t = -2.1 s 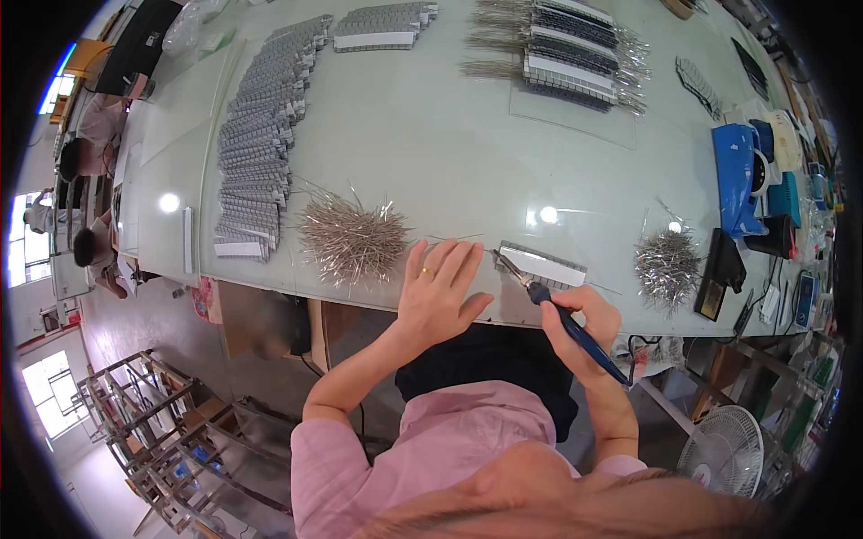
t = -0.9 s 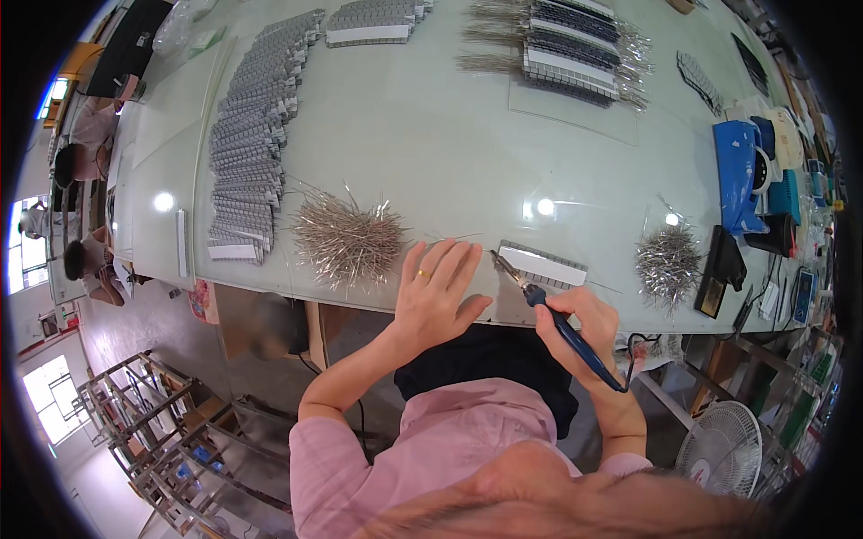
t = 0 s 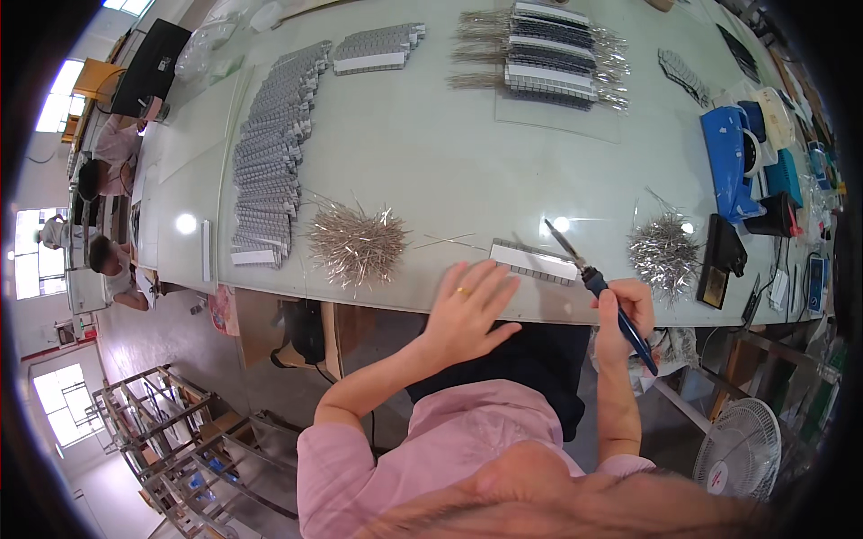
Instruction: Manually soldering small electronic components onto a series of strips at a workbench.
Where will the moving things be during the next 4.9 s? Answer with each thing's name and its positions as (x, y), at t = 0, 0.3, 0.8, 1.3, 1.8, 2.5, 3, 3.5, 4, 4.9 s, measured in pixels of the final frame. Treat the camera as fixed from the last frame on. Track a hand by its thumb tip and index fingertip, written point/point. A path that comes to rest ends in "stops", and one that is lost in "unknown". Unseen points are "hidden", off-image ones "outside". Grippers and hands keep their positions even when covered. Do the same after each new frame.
blue-handled soldering iron: (600, 288) (630, 305) (638, 307) (639, 308) (673, 300) (694, 321) (752, 304) (740, 272) stops
gray strip with white band: (534, 263) (531, 260) (532, 261) (535, 276) (572, 288) (558, 75) (549, 75) stops
left hand: (512, 323)/(515, 280) (535, 328)/(538, 260) (535, 323)/(537, 262) (527, 322)/(539, 278) (539, 288)/(561, 272) (551, 92)/(555, 64) (515, 97)/(476, 30) (525, 104)/(487, 35) (528, 99)/(497, 33) (424, 80)/(389, 57)
right hand: (598, 291)/(608, 291) (630, 306)/(635, 305) (637, 307)/(640, 307) (640, 309)/(643, 309) (674, 299)/(675, 300) (693, 322)/(691, 326) (750, 292)/(750, 303) (633, 196)/(653, 183) (583, 111)/(603, 98) (524, 77)/(539, 56)

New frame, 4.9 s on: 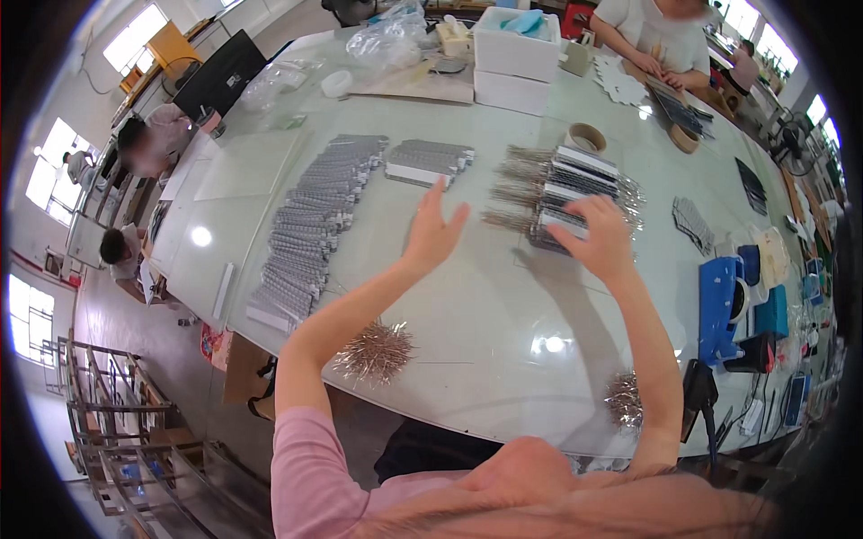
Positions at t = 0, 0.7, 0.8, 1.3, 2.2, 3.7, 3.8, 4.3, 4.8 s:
bundle of gray strips: (427, 163) (433, 169) (434, 170) (426, 179) (435, 185) (423, 191) (422, 191) (436, 193) (436, 201)
left hand: (469, 209)/(443, 176) (398, 163)/(405, 174) (397, 164)/(404, 175) (394, 174)/(403, 185) (401, 176)/(409, 182) (397, 181)/(418, 182) (398, 182)/(417, 183) (409, 180)/(415, 187) (407, 180)/(412, 187)
right hand: (555, 229)/(573, 211) (431, 180)/(446, 150) (430, 179)/(446, 155) (423, 187)/(437, 167) (430, 191)/(443, 183) (418, 198)/(434, 180) (419, 198)/(435, 178) (425, 196)/(440, 191) (427, 191)/(433, 196)

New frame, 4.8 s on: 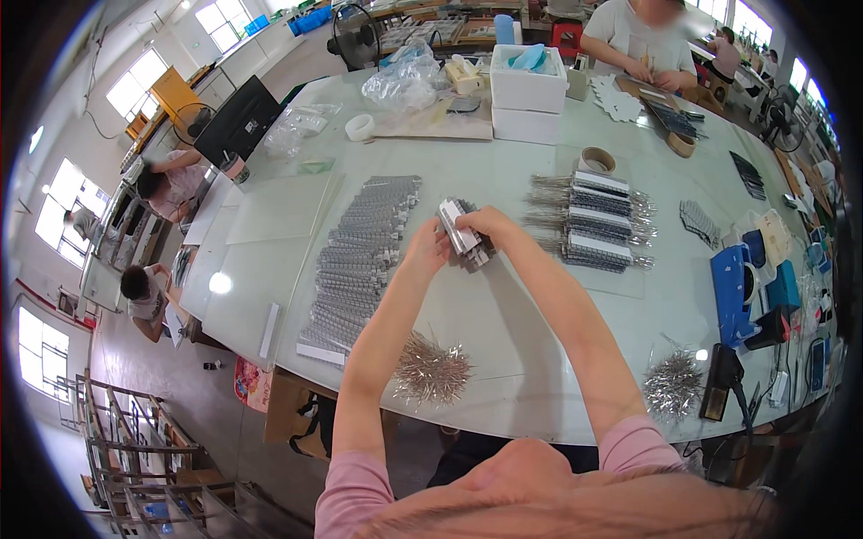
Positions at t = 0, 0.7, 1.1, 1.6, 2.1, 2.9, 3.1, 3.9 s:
bundle of gray strips: (464, 233) (463, 242) (455, 240) (470, 243) (505, 264) (576, 323) (581, 317) (589, 305)
left hand: (435, 216)/(439, 223) (449, 220)/(454, 227) (437, 223)/(448, 229) (454, 213)/(463, 223) (493, 231)/(515, 245) (592, 295)/(594, 309) (604, 307)/(594, 316) (607, 319)/(600, 293)
right hand: (456, 225)/(461, 229) (456, 235)/(461, 237) (444, 235)/(461, 232) (462, 230)/(461, 232) (501, 250)/(500, 246) (608, 325)/(598, 330) (617, 322)/(596, 326) (625, 322)/(598, 323)

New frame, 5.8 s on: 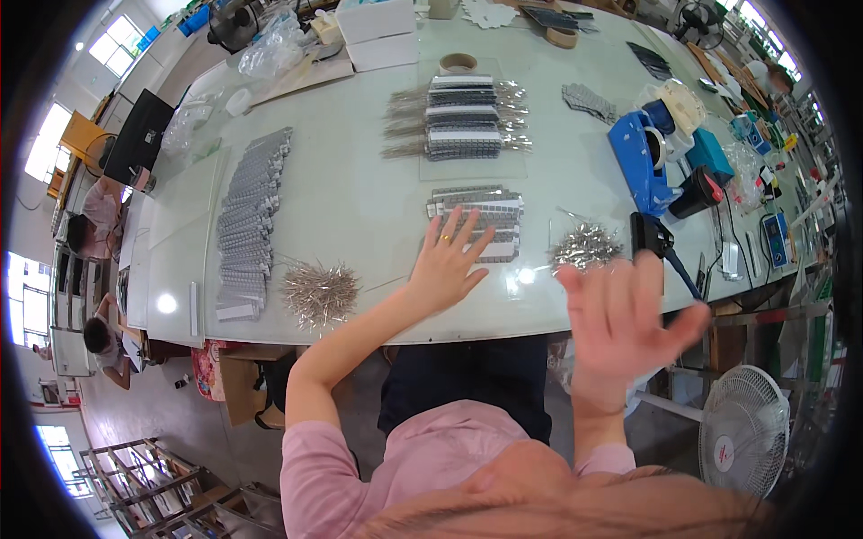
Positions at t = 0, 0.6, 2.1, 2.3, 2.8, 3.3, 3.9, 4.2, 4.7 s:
blue-handled soldering iron: (673, 259) (673, 259) (673, 259) (673, 259) (673, 259) (673, 259) (681, 262) (697, 291) (665, 308)
gray strip with white band: (477, 249) (474, 250) (463, 304) stops
left hand: (486, 270)/(491, 229) (476, 276)/(489, 242) (467, 318)/(480, 296) (469, 332)/(479, 305) (574, 315)/(580, 275) (520, 340)/(535, 303) (489, 343)/(501, 307) (530, 347)/(530, 305) (540, 346)/(529, 305)
right hand: (703, 303)/(649, 331) (732, 463)/(678, 476) (580, 311)/(568, 292) (560, 328)/(550, 306) (598, 286)/(593, 262) (617, 293)/(627, 274) (688, 253)/(687, 263) (709, 287)/(705, 295) (679, 312)/(676, 311)

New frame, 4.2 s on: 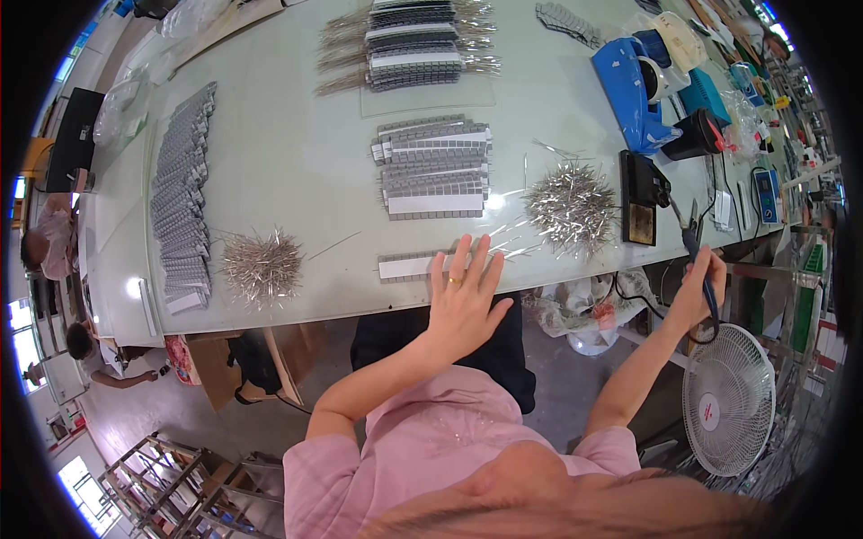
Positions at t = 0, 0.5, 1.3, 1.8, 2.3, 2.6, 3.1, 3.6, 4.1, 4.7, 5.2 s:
blue-handled soldering iron: (693, 249) (663, 270) (627, 267) (546, 304) (534, 297) (540, 289) (539, 286) (551, 280) (475, 289) (427, 288) (437, 285)
thin metal wire: (333, 245) (333, 245) (333, 245) (333, 245) (333, 245) (333, 245) (333, 245) (340, 242) (358, 267) stops
left hand: (506, 304)/(504, 257) (516, 301)/(503, 256) (512, 301)/(501, 252) (441, 304)/(445, 265) (446, 304)/(448, 264) unknown
right hand: (706, 246)/(700, 252) (675, 272)/(671, 270) (636, 273)/(638, 258) (537, 309)/(550, 300) (530, 299)/(539, 292) (542, 286)/(546, 289) (541, 285)/(548, 285) (558, 280)/(563, 274) (484, 292)/(491, 282) (436, 295)/(445, 283) (447, 287)/(452, 278)

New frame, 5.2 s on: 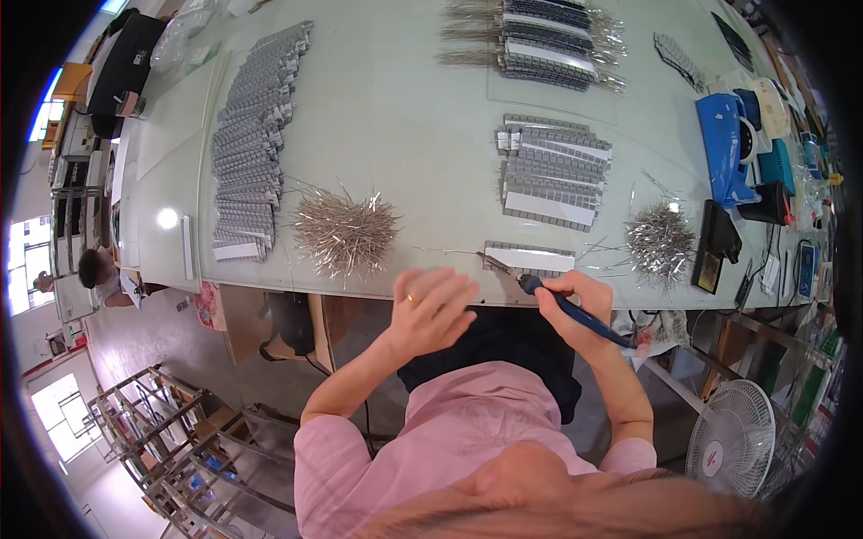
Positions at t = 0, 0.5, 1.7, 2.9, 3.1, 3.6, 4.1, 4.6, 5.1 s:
blue-handled soldering iron: (542, 291) (640, 290) (656, 275) (659, 276) (656, 270) (654, 275) (626, 334) (610, 327) (610, 327)
gray strip with white band: (530, 259) (526, 261) (564, 66) (581, 61) stops
gray strip with white band: (549, 209) (549, 209) (549, 209) (529, 240) (523, 249) (523, 249) (523, 258) stops
left hand: (469, 311)/(473, 285) (528, 306)/(537, 260) (548, 106)/(569, 87) (513, 291)/(529, 243) (536, 298)/(551, 253) (554, 304)/(576, 270) (509, 300)/(531, 271) stops
right hand: (542, 292)/(549, 285) (646, 289)/(647, 286) (657, 279)/(663, 276) (661, 268)/(665, 267) (657, 269)/(662, 265) (657, 274)/(661, 271) (627, 333)/(637, 331) (608, 326)/(617, 324) (608, 327)/(616, 323)

